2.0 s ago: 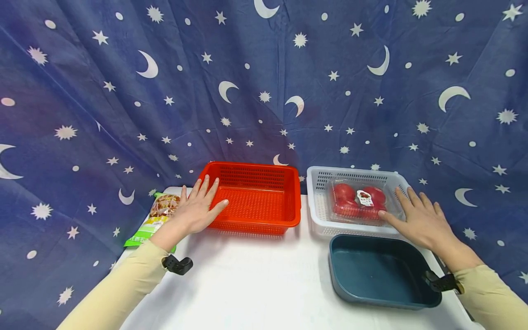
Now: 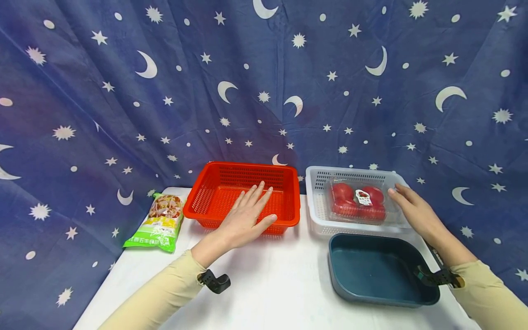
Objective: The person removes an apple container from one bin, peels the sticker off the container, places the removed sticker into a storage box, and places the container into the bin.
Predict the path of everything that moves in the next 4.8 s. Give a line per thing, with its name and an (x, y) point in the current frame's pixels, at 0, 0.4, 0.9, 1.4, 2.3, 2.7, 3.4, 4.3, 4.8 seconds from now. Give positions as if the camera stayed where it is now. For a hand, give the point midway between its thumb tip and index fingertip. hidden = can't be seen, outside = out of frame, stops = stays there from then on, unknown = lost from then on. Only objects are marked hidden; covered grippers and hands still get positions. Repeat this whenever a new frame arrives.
left hand: (274, 202) (291, 209) (315, 230) (329, 238) (323, 216) (323, 214) (322, 219) stops

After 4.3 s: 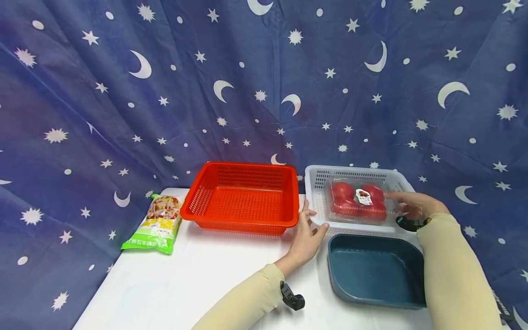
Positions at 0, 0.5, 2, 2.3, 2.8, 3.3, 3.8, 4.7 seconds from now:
clear plastic container of red apples: (359, 201) (359, 201) (354, 199) (354, 199) (353, 199) (355, 198) (358, 194) (363, 185)
white sticker with fruit picture: (363, 197) (363, 197) (358, 195) (355, 193) (354, 194) (356, 193) (359, 187) (365, 177)
right hand: (395, 194) (392, 196) (380, 195) (378, 194) (380, 193) (380, 194) (385, 192) (392, 181)

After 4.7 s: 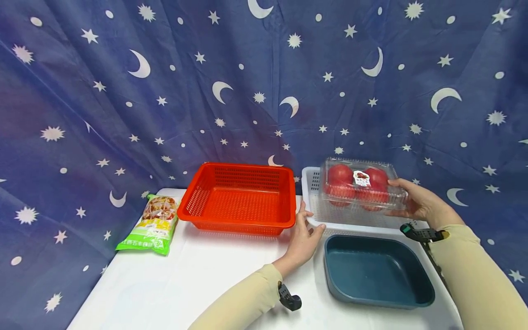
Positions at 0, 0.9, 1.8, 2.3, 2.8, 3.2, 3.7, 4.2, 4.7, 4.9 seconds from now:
clear plastic container of red apples: (360, 186) (361, 185) (353, 193) (332, 204) (313, 213) (308, 216) (295, 227) (283, 241) (274, 258) (272, 264)
white sticker with fruit picture: (361, 179) (362, 179) (354, 187) (333, 199) (315, 207) (309, 212) (297, 222) (285, 236) (276, 254) (273, 260)
left hand: (317, 221) (318, 219) (291, 213) (277, 201) (270, 203) (263, 207) (251, 216) (239, 229) (231, 247) (229, 254)
right hand: (387, 182) (390, 181) (384, 188) (363, 196) (344, 203) (337, 207) (331, 219) (324, 230) (313, 244) (310, 250)

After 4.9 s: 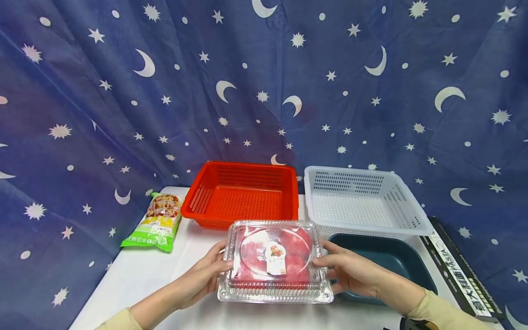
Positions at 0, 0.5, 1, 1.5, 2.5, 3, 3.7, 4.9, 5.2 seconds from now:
clear plastic container of red apples: (274, 261) (270, 272) (264, 275) (261, 271) stops
white sticker with fruit picture: (276, 258) (271, 269) (264, 274) (262, 269) stops
left hand: (232, 251) (230, 259) (225, 264) (223, 260) (223, 255) (222, 250) (225, 257) stops
right hand: (312, 248) (307, 261) (297, 267) (294, 263) (301, 241) (273, 239) (256, 254) stops

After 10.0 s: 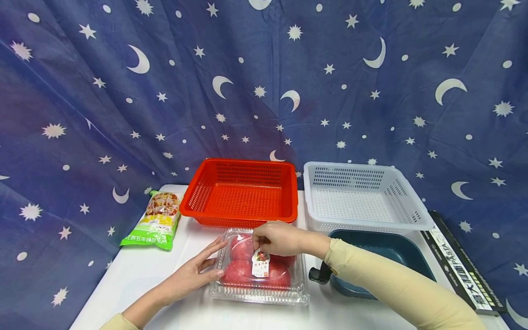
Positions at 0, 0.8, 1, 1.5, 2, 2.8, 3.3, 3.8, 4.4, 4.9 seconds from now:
white sticker with fruit picture: (261, 263) (261, 263) (260, 262) (261, 261) (265, 235) (308, 236) (343, 246) (354, 260) (356, 269) (354, 268)
right hand: (260, 249) (259, 248) (259, 247) (258, 246) (262, 223) (307, 224) (336, 236) (346, 248) (350, 257) (348, 259)

